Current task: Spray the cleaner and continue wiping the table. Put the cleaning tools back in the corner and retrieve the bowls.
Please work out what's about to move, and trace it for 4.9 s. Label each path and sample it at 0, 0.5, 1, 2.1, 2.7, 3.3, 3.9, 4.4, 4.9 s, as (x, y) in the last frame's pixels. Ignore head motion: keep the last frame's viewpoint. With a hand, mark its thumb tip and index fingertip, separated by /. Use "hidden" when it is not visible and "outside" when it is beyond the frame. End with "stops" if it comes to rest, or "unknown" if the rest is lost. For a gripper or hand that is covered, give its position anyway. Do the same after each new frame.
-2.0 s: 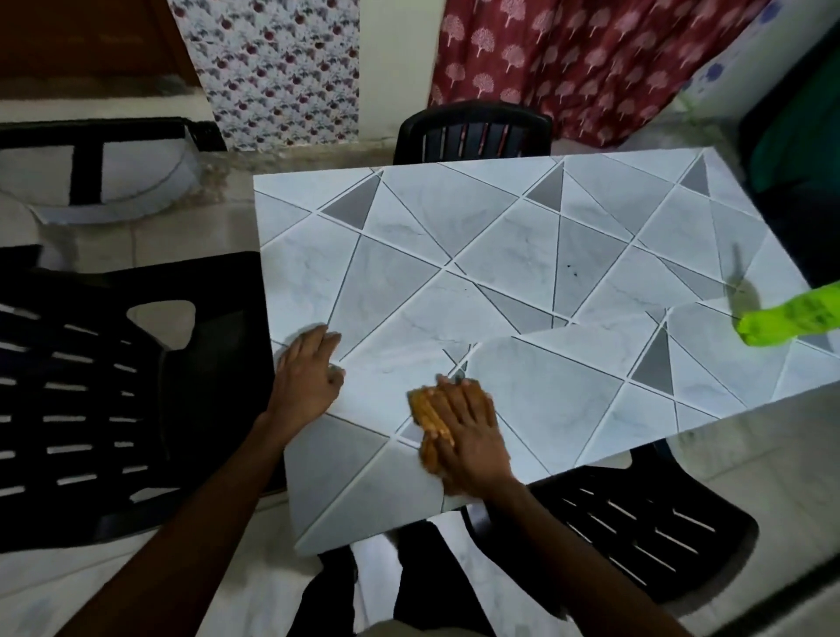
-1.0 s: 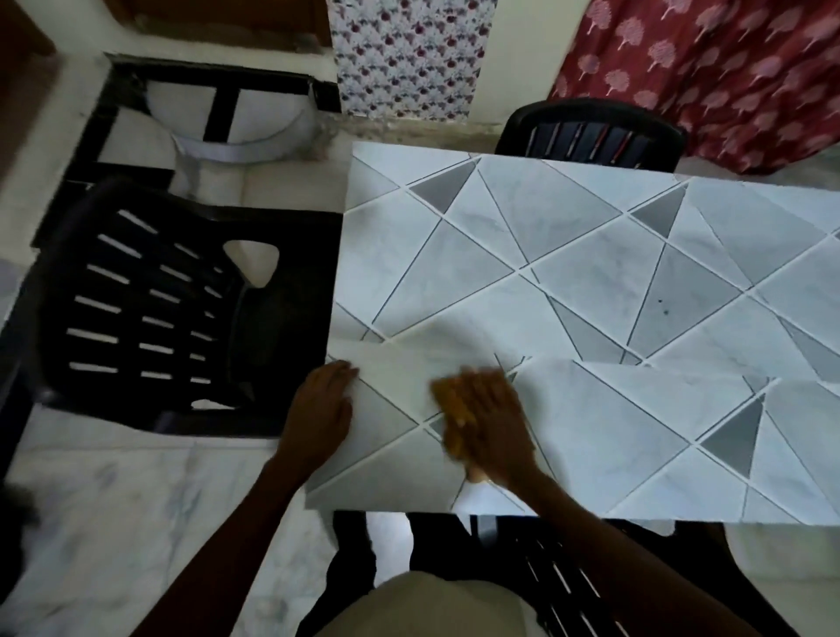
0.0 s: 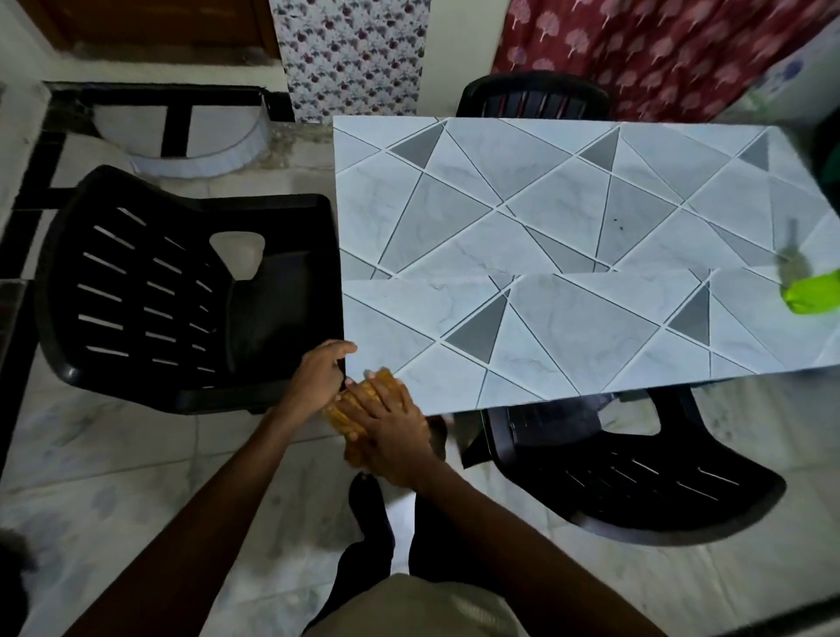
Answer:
orange cleaning cloth: (367, 414) (483, 404) (490, 421) outside outside outside outside outside outside
green spray bottle with pink nozzle: (814, 293) (814, 293) (814, 293) (814, 293) (814, 293) (814, 293) outside (823, 403) outside
left hand: (323, 369)/(350, 348) (336, 377)/(353, 353) (349, 385)/(361, 356) outside outside outside outside outside outside
right hand: (354, 439)/(339, 399) (469, 405)/(469, 376) (491, 403)/(481, 386) outside outside outside outside outside outside

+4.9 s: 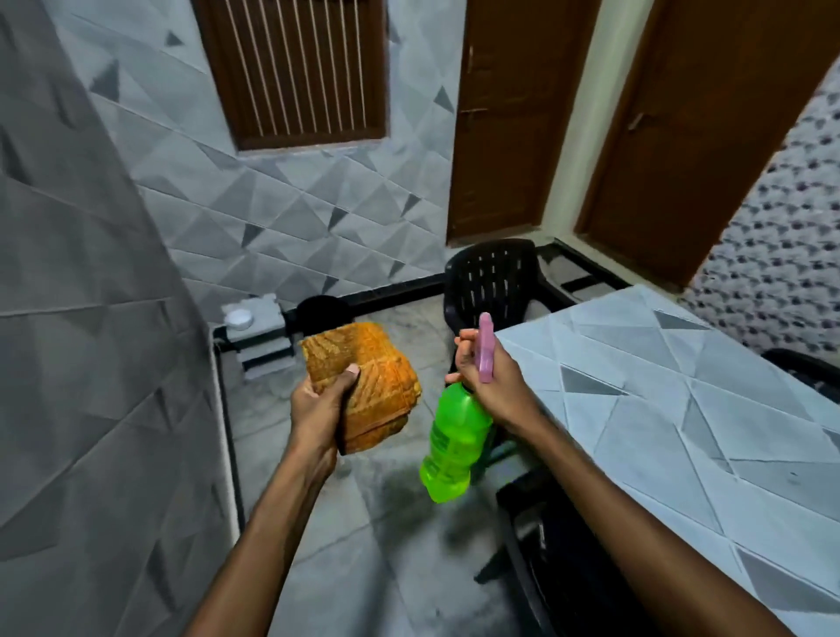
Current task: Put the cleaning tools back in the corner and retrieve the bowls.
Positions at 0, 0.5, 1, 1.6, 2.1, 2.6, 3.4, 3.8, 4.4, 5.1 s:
orange cleaning cloth: (364, 386) (289, 274) (245, 211) (209, 189) (217, 243) (235, 291) (242, 311) stops
green spray bottle with pink nozzle: (459, 431) (364, 297) (308, 236) (262, 205) (259, 246) (256, 276) (258, 282) (262, 289) stops
small white bowl: (239, 318) (239, 318) (239, 318) (239, 318) (239, 318) (239, 318) (239, 318) (239, 318) (241, 317) (250, 221)
left hand: (359, 371)/(354, 365) (284, 256)/(279, 255) (240, 194)/(236, 197) (205, 175)/(201, 178) (213, 234)/(209, 237) (234, 280)/(231, 288) (237, 307)/(231, 314) (235, 306)/(228, 314) (235, 317)/(231, 320) (239, 220)/(241, 223)
right hand: (454, 347)/(462, 334) (343, 228)/(349, 234) (278, 179)/(289, 190) (233, 168)/(246, 174) (240, 226)/(247, 222) (242, 261)/(247, 255) (244, 274)/(252, 263) (256, 285)/(263, 273) (246, 315)/(252, 317) (262, 222)/(267, 222)

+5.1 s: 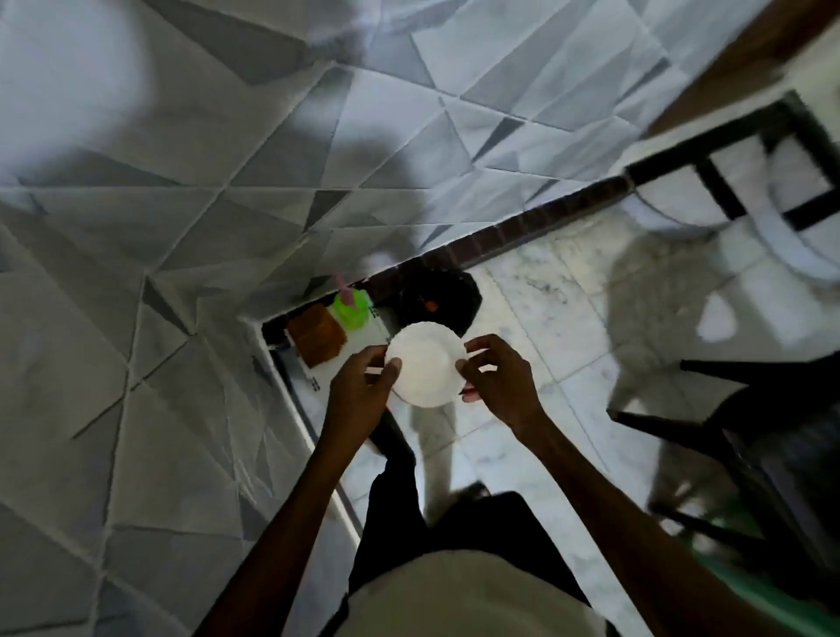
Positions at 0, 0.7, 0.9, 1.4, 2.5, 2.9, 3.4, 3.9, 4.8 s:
small white bowl: (427, 364) outside outside outside outside outside outside outside outside
left hand: (395, 361)/(392, 351) outside outside outside outside outside outside outside outside
right hand: (461, 364)/(467, 353) outside outside outside outside outside outside outside outside

